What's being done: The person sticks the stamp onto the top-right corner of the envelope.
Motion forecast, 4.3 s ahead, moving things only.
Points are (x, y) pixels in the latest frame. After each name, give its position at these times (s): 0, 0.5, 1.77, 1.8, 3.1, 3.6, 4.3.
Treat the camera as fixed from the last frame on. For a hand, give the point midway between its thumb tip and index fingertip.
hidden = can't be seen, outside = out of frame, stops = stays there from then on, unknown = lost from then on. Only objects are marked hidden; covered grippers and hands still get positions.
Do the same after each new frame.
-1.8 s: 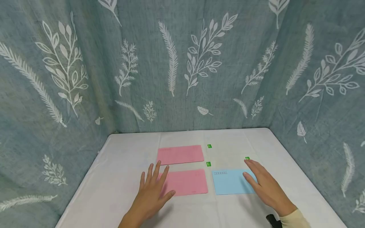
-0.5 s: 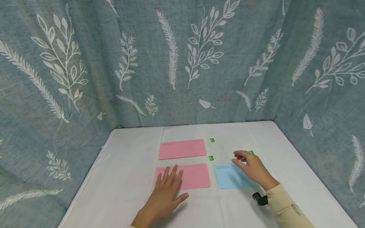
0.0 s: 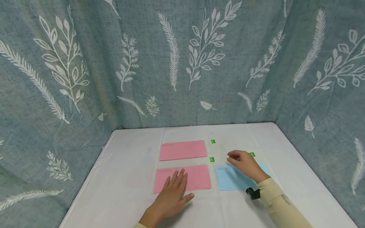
green postage stamp: (212, 160) (212, 160) (212, 159) (212, 159) (210, 160) (203, 163) (196, 167)
right hand: (219, 155) (213, 155) (205, 158) (205, 158) (203, 156) (197, 158) (190, 162)

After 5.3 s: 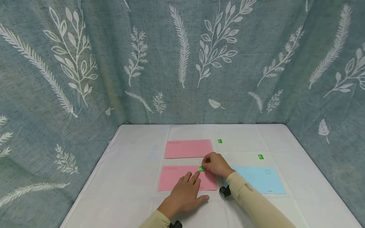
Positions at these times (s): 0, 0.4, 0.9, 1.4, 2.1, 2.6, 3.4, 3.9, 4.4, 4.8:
right hand: (195, 164) (195, 163) (196, 165) (196, 166) (195, 166) (195, 165) (198, 162) (199, 162) (201, 161) (207, 149)

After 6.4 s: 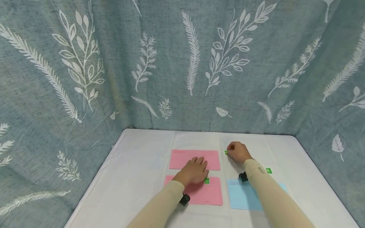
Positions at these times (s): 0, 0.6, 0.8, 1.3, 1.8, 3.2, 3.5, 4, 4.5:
green postage stamp: (226, 153) (227, 154) (227, 154) (227, 154) (222, 154) (209, 153) stops
right hand: (219, 151) (219, 152) (219, 151) (219, 151) (215, 150) (202, 149) stops

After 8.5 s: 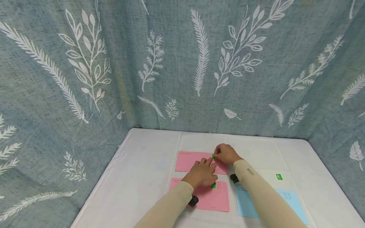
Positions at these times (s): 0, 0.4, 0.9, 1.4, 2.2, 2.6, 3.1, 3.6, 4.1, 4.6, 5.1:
right hand: (207, 155) (207, 154) (207, 154) (207, 155) (207, 153) (207, 151) (211, 152) (217, 152) (227, 151) (241, 148) (258, 160)

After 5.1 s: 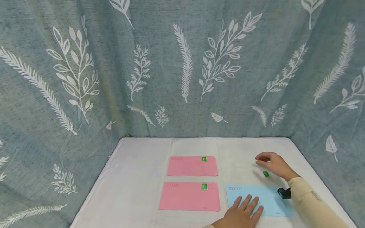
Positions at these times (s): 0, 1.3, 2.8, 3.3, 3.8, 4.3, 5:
green postage stamp: (266, 174) (266, 173) (268, 186) stops
left hand: (253, 218) (254, 211) (257, 211) (261, 211) (262, 208) stops
right hand: (246, 159) (257, 170) (258, 180) (257, 182) stops

